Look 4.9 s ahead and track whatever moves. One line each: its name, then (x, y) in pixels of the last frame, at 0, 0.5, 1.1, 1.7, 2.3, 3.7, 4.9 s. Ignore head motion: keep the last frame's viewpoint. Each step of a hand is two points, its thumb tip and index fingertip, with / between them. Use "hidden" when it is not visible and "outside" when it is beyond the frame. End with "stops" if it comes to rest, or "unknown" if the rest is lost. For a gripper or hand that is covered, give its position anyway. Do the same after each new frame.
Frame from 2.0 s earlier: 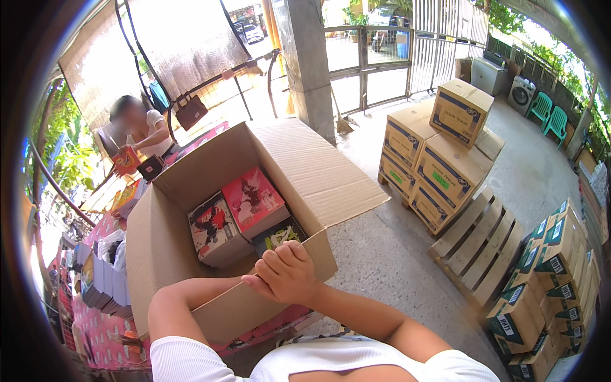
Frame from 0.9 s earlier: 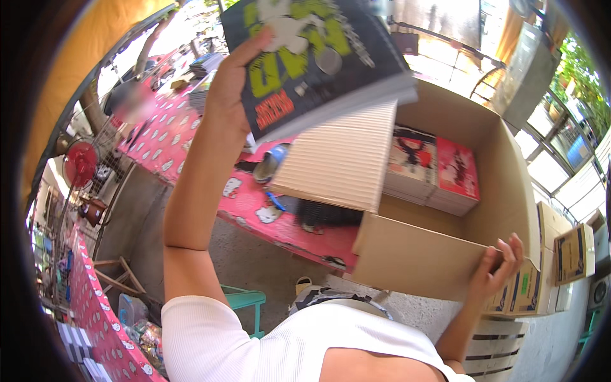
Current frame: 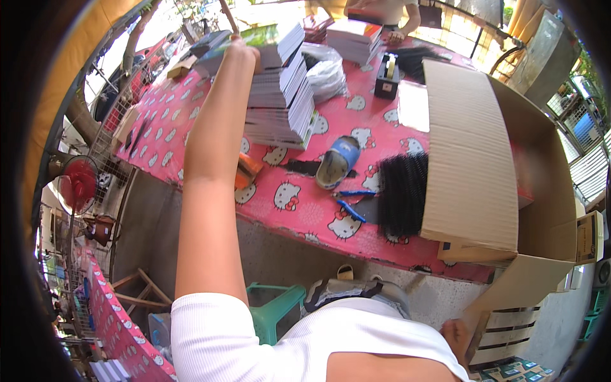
bundle of unbound dark notebooks with green lettering: (253, 46) (259, 44) (266, 42) (259, 52) stops
left hand: (244, 32)/(249, 36) (248, 37)/(250, 43) (251, 31)/(250, 40) (226, 57)/(226, 68) (202, 207)/(196, 215) (192, 183)/(190, 197) (201, 171)/(191, 173)
right hand: (448, 324)/(446, 329) (441, 330)/(440, 334) (442, 328)/(441, 331) (443, 324)/(442, 327) (313, 223)/(311, 214) (284, 208)/(286, 202) (280, 210)/(284, 203)

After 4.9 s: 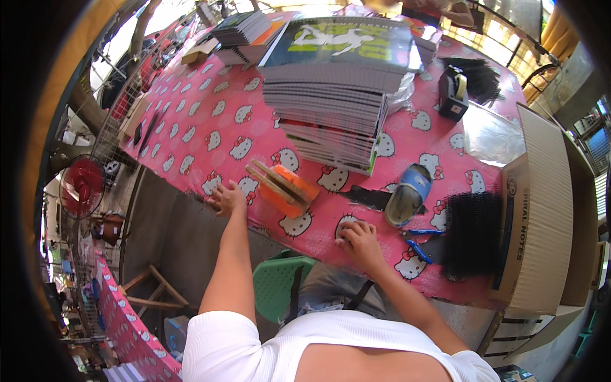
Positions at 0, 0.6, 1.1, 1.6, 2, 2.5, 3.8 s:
dark notebook with green lettering: (339, 42) (339, 42) (339, 42) (339, 42) (339, 42) (339, 42) (296, 210)
left hand: (230, 181)/(217, 182) (231, 180)/(219, 181) (231, 182)/(216, 181) (260, 202)/(259, 178) (261, 208)/(260, 182) (262, 203)/(259, 177) (273, 208)/(270, 191)
right hand: (338, 242)/(342, 234) (340, 241)/(343, 230) (340, 243)/(341, 231) (347, 240)/(356, 230) (341, 240)/(348, 233) (331, 125)/(336, 100) (328, 228)/(335, 215)

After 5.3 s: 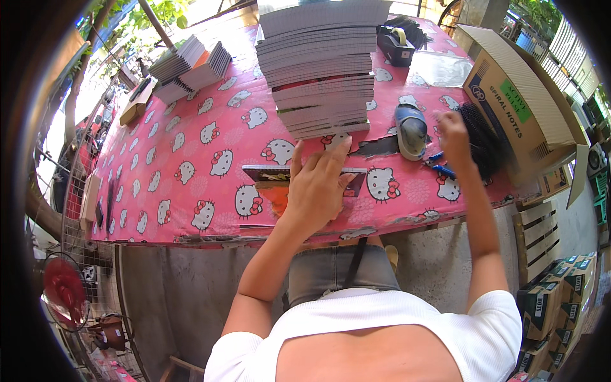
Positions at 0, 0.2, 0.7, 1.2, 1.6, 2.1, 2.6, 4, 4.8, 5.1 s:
dark notebook with green lettering: (304, 178) (306, 176) (306, 176) (306, 177) (303, 180) (308, 176) (309, 174) (320, 172) (284, 177) (284, 178)
blue slipper: (411, 131) (411, 131) (411, 131) (411, 131) (409, 133) (408, 132) (368, 138) (309, 139) (338, 153) (338, 153)
blue-handled pliers: (438, 165) (438, 165) (438, 165) (438, 165) (438, 165) (438, 165) (438, 165) (438, 165) (411, 191) (344, 229)
black spiral coil: (442, 129) (389, 169) (387, 168) (391, 173) (395, 176) (395, 176) (378, 169) (331, 161) (320, 180) (322, 182)
left hand: (351, 174)/(352, 141) (353, 172)/(351, 161) (354, 173)/(348, 160) (350, 177)/(343, 164) (345, 185)/(340, 174) (341, 178)/(328, 170) (341, 175)/(323, 153) (264, 172)/(255, 158) (318, 216)/(308, 207) (313, 216)/(310, 207)
right hand: (439, 129)/(435, 116) (387, 173)/(384, 160) (384, 173)/(377, 165) (370, 175)/(370, 163) (397, 125)/(399, 121) (400, 140)/(396, 123) (378, 148)/(364, 126) (325, 155)/(320, 133) (406, 199)/(410, 180) (347, 237)/(349, 211)

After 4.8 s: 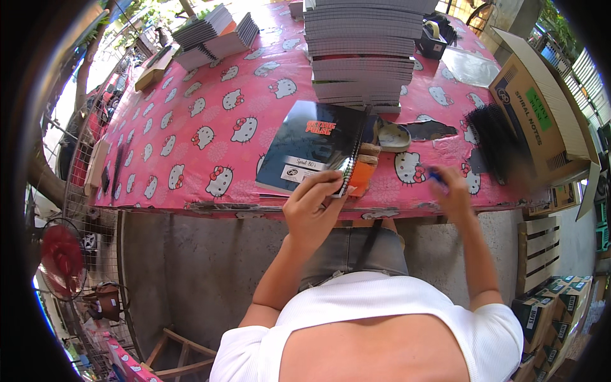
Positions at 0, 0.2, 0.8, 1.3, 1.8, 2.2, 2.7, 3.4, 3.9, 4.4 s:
dark notebook with green lettering: (313, 148) (314, 150) (237, 144) (243, 157) stops
dark notebook with green lettering: hidden hidden outside outside (353, 129) (326, 157) (324, 151) stops
blue-handled pliers: (436, 178) (378, 204) (429, 166) (442, 174) stops
black spiral coil: (356, 153) (358, 155) (206, 150) (220, 163) stops
black spiral coil: hidden hidden hidden hidden hidden hidden (473, 114) (409, 147) stops
left hand: (348, 190)/(340, 179) (343, 190)/(343, 180) (206, 176)/(205, 186) (240, 82)/(262, 78) (300, 134)/(294, 113) (308, 164)/(281, 137) (373, 156)/(370, 115) (377, 148)/(373, 137) (377, 149)/(373, 138) (370, 150)/(363, 136)
right hand: (429, 185)/(435, 168) (376, 214)/(382, 187) (421, 160)/(430, 144) (352, 28)/(340, 14) (386, 163)/(391, 146) (362, 190)/(379, 146) (469, 119)/(471, 111) (396, 152)/(390, 143) (397, 152)/(390, 141) (395, 150)/(398, 133)

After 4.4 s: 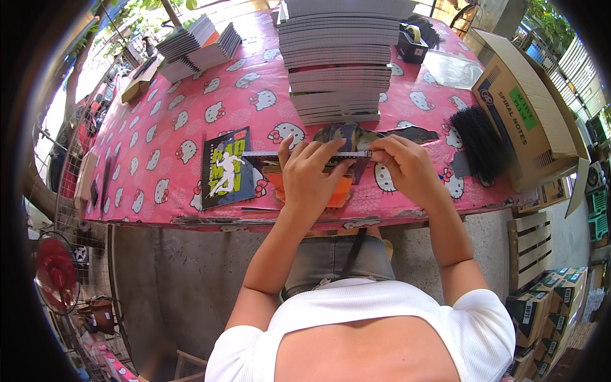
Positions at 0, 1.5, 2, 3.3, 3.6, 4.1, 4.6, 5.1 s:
dark notebook with green lettering: (305, 162) (311, 167) (317, 166) (297, 156) (297, 159) (213, 145) (230, 168) (230, 168)
dark notebook with green lettering: hidden hidden hidden hidden hidden outside outside (338, 136)
blue slipper: (347, 138) (376, 131) (316, 128) (329, 139) stops
blue-handled pliers: (416, 186) (416, 186) hidden (359, 218) (348, 219) (412, 178) (418, 188) (418, 188)
black spiral coil: (391, 156) (388, 165) (352, 157) (341, 161) (343, 163) (218, 125) (205, 174) (205, 174)
left hand: (349, 161)/(341, 147) (323, 167)/(310, 145) (295, 159)/(272, 142) (331, 205)/(324, 195) (323, 207)/(322, 198) (144, 177)/(146, 171) (240, 101)/(235, 94) (288, 143)/(279, 127)
right hand: (373, 160)/(375, 142) (369, 147)/(357, 122) (342, 141)/(324, 113) (368, 223)/(372, 194) (353, 229)/(351, 204) (413, 173)/(418, 157) (341, 19)/(333, 3) (374, 167)/(375, 154)

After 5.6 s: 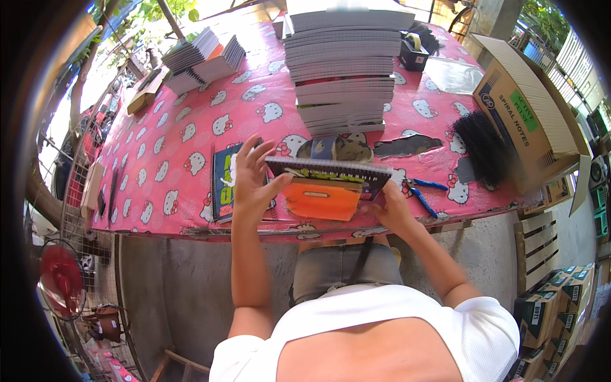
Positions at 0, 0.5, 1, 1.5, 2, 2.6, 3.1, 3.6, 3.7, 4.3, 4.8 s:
dark notebook with green lettering: (329, 177) (331, 174) (323, 175) (321, 177) (322, 180) (325, 180) (333, 183) (329, 179) (329, 178) (242, 179) (299, 176)
blue slipper: (335, 150) (335, 150) (335, 150) (335, 150) (335, 150) (444, 143) (354, 149) (344, 125) (300, 144) (296, 164) (296, 164)
blue-handled pliers: (421, 192) (421, 192) (421, 192) (421, 192) (421, 192) (421, 192) (421, 192) (421, 190) (421, 190) (420, 189) (364, 224)
black spiral coil: hidden (465, 133) (407, 162) (407, 171) (414, 186) (412, 177) (388, 172) (353, 168) (352, 168) (260, 163) (341, 178)
left hand: (293, 170)/(267, 139) (329, 183)/(268, 138) (372, 172)/(368, 156) (371, 172)/(362, 163) (367, 190)/(360, 176) (361, 182)/(349, 170) (333, 180)/(313, 167) (303, 175)/(267, 153) (294, 174)/(256, 153) (231, 173)/(206, 171) (338, 210)/(326, 206)
right hand: (367, 204)/(378, 177) (461, 136)/(464, 130) (399, 168)/(399, 152) (394, 179)/(388, 167) (374, 155)/(371, 140) (400, 162)/(395, 144) (379, 149)/(364, 133) (340, 148)/(322, 126) (334, 146)/(317, 128) (416, 197)/(421, 169) (360, 234)/(364, 208)

